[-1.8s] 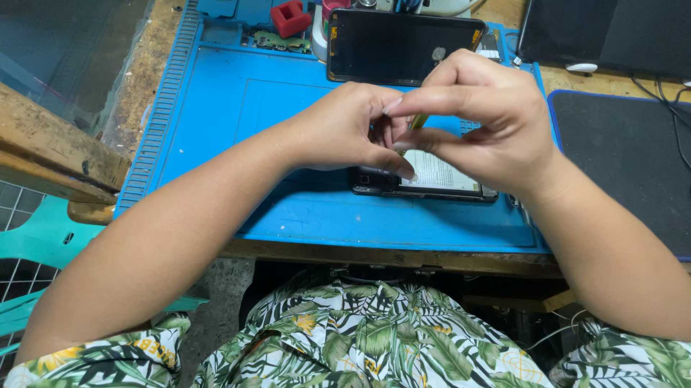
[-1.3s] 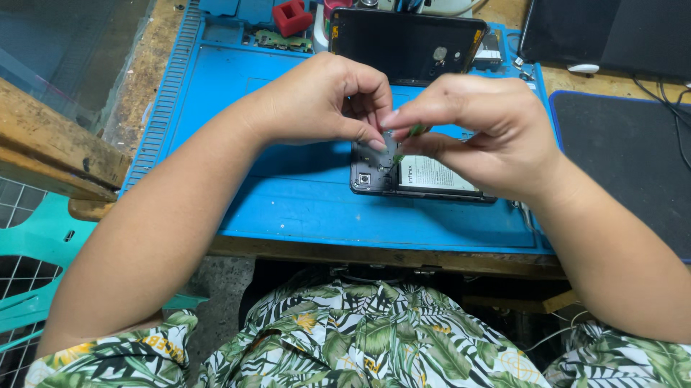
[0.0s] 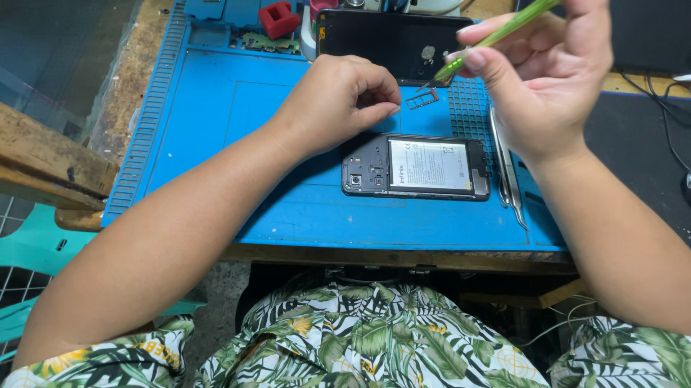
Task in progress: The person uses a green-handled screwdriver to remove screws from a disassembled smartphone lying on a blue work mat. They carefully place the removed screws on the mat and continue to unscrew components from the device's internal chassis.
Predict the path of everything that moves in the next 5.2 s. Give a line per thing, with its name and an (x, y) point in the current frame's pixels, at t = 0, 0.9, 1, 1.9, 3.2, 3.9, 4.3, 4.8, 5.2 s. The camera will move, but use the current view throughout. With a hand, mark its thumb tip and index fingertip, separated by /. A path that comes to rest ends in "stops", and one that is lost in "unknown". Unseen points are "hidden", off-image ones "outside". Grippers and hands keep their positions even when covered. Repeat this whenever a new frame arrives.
green-handled screwdriver: (494, 39) (419, 139) (418, 140) (410, 153) (397, 156) (396, 150) (402, 145) (390, 175) (395, 168)
opened smartphone with exposed battery: (416, 166) (416, 166) (416, 166) (410, 174) (411, 174) (412, 174) (413, 171) (410, 188) (419, 170)
left hand: (395, 109)/(393, 99) (382, 135)/(392, 122) (379, 140)/(392, 128) (390, 178)/(413, 140) (389, 174)/(438, 92) (393, 186)/(451, 85) (385, 177)/(447, 74) (381, 199)/(437, 84) (388, 192)/(443, 85)
right hand: (478, 54)/outside (408, 163)/(410, 105) (407, 163)/(405, 107) (404, 172)/(404, 139) (409, 155)/(383, 137) (411, 161)/(384, 129) (402, 156)/(385, 128) (399, 187)/(395, 168) (393, 189)/(390, 158)

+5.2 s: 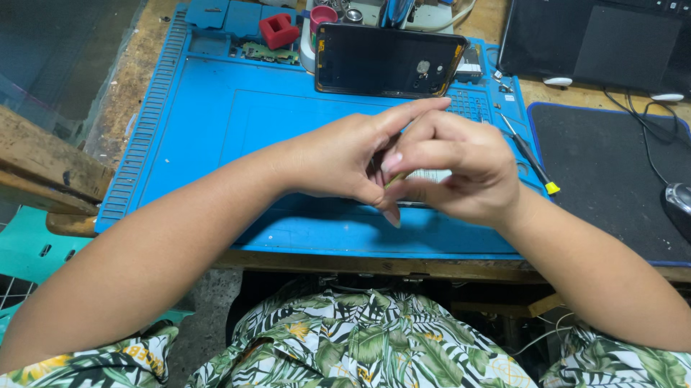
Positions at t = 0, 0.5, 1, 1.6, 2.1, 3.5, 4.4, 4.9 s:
green-handled screwdriver: (395, 177) (399, 176) (402, 172) (437, 134) (473, 89) (409, 142) (383, 178) (382, 181)
left hand: (387, 199)/(441, 96) (363, 199)/(373, 179) (366, 192)/(369, 174) (379, 187)/(388, 179) (359, 124)/(373, 121) (350, 197)/(376, 136) stops
right hand: (392, 197)/(391, 166) (401, 204)/(392, 154) (405, 201)/(398, 150) (416, 157)/(449, 97) (437, 110)/(504, 52) (392, 176)/(395, 112) (394, 185)/(391, 168) (383, 198)/(388, 172)

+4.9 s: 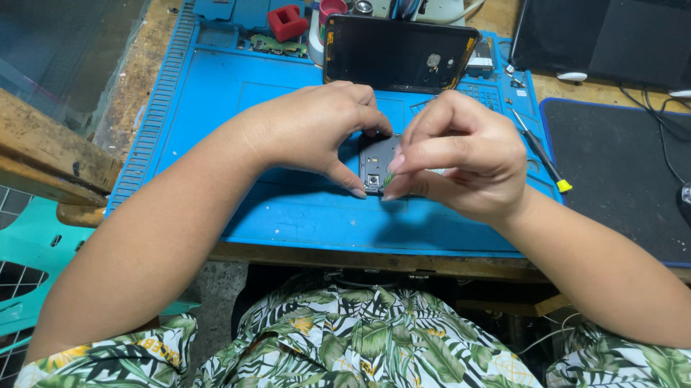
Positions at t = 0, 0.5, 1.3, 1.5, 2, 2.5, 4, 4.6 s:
green-handled screwdriver: (391, 177) (390, 180) (399, 167) (394, 173) (397, 167) (394, 167) (465, 81) (429, 111)
opened smartphone with exposed battery: (431, 170) (430, 176) (421, 182) (429, 172) (429, 168) (421, 175) (434, 170) (434, 170)
left hand: (355, 198)/(385, 135) (357, 203)/(387, 144) (372, 184)/(380, 178) (375, 190)/(381, 177) (378, 195)/(391, 182) (366, 191)/(371, 172) (381, 133)/(379, 116) (408, 140)/(422, 113)
right hand: (391, 195)/(397, 168) (403, 203)/(394, 170) (404, 171)/(387, 152) (395, 206)/(388, 160) (399, 199)/(391, 155) (409, 166)/(385, 147) (438, 97)/(477, 36) (419, 121)/(420, 84)

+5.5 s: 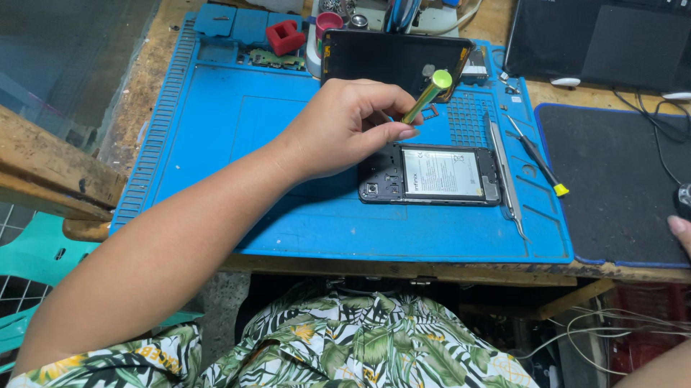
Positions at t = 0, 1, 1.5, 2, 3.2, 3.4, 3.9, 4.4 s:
black and red wired mouse: (683, 200) (676, 189) (675, 189) (677, 189) (676, 189) (678, 190) (681, 193) (684, 194)
right hand: (665, 228)/(659, 244) (665, 199)/(672, 186) (664, 200)/(673, 183) (667, 196)/(679, 187) (656, 198)/(670, 194) (667, 194)/(674, 182) (666, 198)/(673, 182) (667, 194)/(686, 168)

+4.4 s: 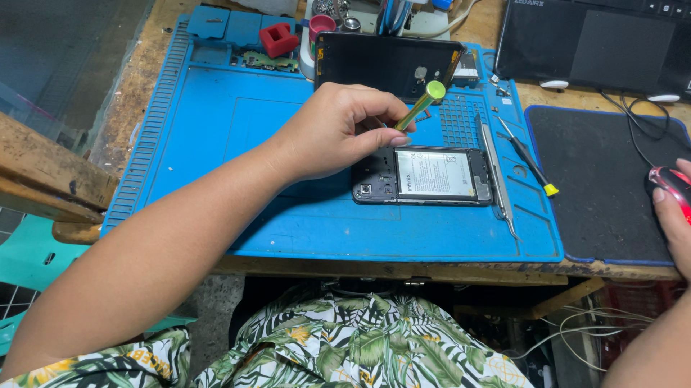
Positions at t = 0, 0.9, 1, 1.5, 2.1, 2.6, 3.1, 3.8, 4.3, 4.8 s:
black and red wired mouse: (672, 190) outside stops

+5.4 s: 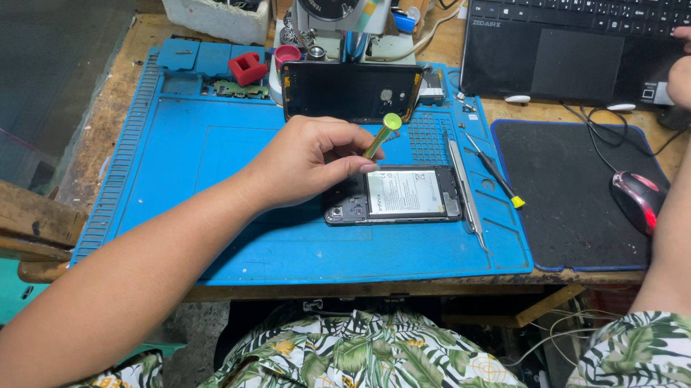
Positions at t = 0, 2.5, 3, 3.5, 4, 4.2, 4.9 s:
green-handled screwdriver: (379, 139) (375, 139) (376, 137) (374, 136) (385, 138) (380, 143) (399, 148)
black cylindrical tool with metal rod tip: hidden (647, 118) (560, 106) stops
left hand: (367, 167)/(375, 156) (362, 165)/(373, 156) (364, 164)/(375, 155) (364, 163)/(374, 154) (370, 172)/(378, 159) (372, 172)/(382, 160) (338, 168)/(336, 143)
right hand: (665, 60)/(660, 26) (640, 96)/(683, 49) (556, 111)/(583, 71) (579, 113)/(649, 65) (512, 140)/(520, 126) (441, 162)/(435, 142) (391, 156)/(407, 112)

